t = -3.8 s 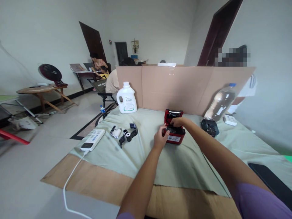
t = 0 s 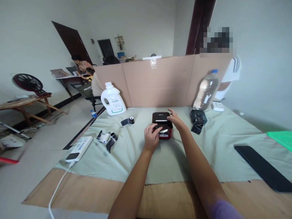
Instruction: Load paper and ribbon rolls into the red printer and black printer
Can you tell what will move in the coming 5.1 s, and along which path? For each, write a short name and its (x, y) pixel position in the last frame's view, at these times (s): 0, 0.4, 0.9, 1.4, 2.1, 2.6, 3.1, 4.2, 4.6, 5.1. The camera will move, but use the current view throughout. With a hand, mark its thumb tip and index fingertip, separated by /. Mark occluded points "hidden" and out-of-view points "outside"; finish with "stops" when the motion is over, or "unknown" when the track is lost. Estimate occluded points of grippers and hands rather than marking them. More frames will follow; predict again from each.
red printer with black lid: (162, 125) (162, 126) (162, 126) (162, 126) (163, 125) (131, 114) (119, 117) stops
small black printer: (198, 117) (198, 117) (198, 117) (198, 117) (198, 117) (198, 117) (198, 117) (196, 118) (171, 120) (161, 128)
black roll with white end: (131, 120) (131, 120) (126, 122) (132, 123) (128, 136) stops
left hand: (157, 132)/(162, 128) (157, 130)/(156, 122) (139, 123)/(137, 117) (133, 122)/(133, 119) (153, 124)/(153, 122) (123, 113)/(124, 111) (110, 115)/(111, 112) (177, 150)/(177, 142) (170, 140)/(167, 130) (155, 131)/(155, 126)

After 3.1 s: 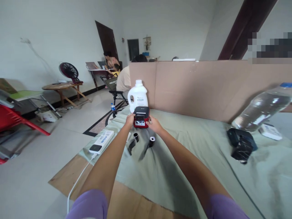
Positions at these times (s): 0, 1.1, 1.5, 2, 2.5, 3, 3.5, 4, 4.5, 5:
small black printer: (241, 140) (239, 141) (211, 137) (193, 144) (192, 148) (196, 151) stops
left hand: (135, 114)/(135, 111) (212, 179)/(211, 166) (208, 164)/(203, 149) (186, 145)/(184, 139) (183, 149)/(184, 145) (188, 151)/(186, 146) (186, 153)/(186, 146) (183, 155)/(187, 146) stops

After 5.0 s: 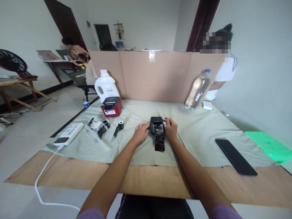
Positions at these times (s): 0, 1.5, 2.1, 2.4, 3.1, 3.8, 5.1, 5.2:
black roll with white end: hidden (158, 121) (152, 115) (151, 116) (147, 119) (144, 117) (141, 118) (141, 118)
left hand: (147, 130)/(152, 123) (148, 130)/(151, 122) (146, 120)/(147, 118) (146, 121)/(146, 122) (144, 120)/(143, 113) (142, 118)/(141, 118) (142, 118)/(137, 111) (142, 118)/(136, 111)
right hand: (168, 119)/(164, 119) (161, 122)/(158, 118) (156, 116)/(154, 115) (154, 116)/(153, 116) (150, 116)/(153, 121) (147, 119)/(145, 118) (143, 114)/(147, 120) (143, 114)/(147, 120)

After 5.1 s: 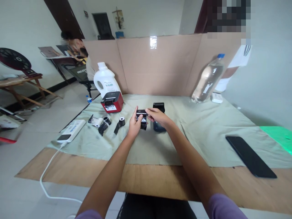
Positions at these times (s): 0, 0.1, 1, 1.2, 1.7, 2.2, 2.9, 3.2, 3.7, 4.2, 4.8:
black roll with white end: (122, 122) (122, 122) (122, 122) (122, 122) (122, 122) (122, 122) (122, 122) (122, 122) (123, 117) (150, 114) (155, 116)
black roll with white end: (142, 114) (142, 114) (143, 117) (143, 116) (132, 108) (127, 111) stops
left hand: (143, 114)/(138, 106) (143, 114)/(137, 106) (142, 115)/(139, 121) (139, 113)/(138, 122) (128, 115)/(134, 119) (127, 114)/(133, 117) unknown
right hand: (144, 109)/(149, 116) (144, 110)/(148, 116) (145, 114)/(145, 115) (145, 119)/(142, 114) (130, 108)/(132, 107) (125, 111)/(128, 106) (122, 118)/(119, 117) (123, 118)/(120, 115) (125, 117)/(123, 113) (153, 117)/(151, 113) (155, 113)/(152, 113)

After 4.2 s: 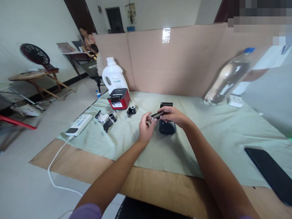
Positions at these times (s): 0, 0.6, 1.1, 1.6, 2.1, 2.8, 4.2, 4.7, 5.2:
red printer with black lid: (119, 99) (119, 99) (119, 99) (119, 99) (119, 99) (119, 99) (119, 99) (119, 99) (146, 100)
small black printer: (167, 123) (167, 123) (167, 123) (168, 123) (167, 122) (166, 123) (211, 112) stops
black roll with white end: (157, 115) (162, 118) (157, 119) (164, 117) hidden hidden hidden hidden hidden
left hand: (155, 118)/(152, 115) (156, 121)/(159, 116) (162, 125)/(155, 111) (166, 126)/(168, 123) (168, 127)/(171, 125) (166, 128)/(167, 124) (119, 98)/(118, 95) unknown
right hand: (160, 118)/(158, 114) (162, 114)/(159, 114) (160, 119)/(157, 119) (167, 116)/(164, 114) (171, 116)/(167, 111) (166, 121)/(165, 114) (171, 103)/(172, 95) (121, 107)/(126, 100) (145, 109)/(156, 91)

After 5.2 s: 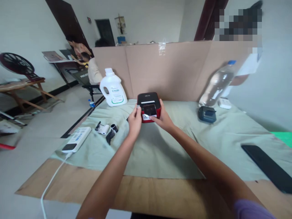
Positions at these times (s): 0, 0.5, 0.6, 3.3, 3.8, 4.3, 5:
red printer with black lid: (149, 108) (172, 124) (172, 124) hidden (170, 121) (171, 124) (171, 124)
black roll with white end: (133, 119) (133, 119) (133, 119) (132, 118) (138, 110) (163, 118) (168, 120)
left hand: (143, 110)/(144, 106) (161, 124)/(160, 119) (161, 125)/(160, 119) unknown
right hand: (149, 117)/(158, 99) (170, 136)/(181, 118) (171, 136)/(181, 118) (134, 122)/(131, 118) (141, 113)/(133, 107) (166, 121)/(156, 108) (172, 117)/(166, 114)

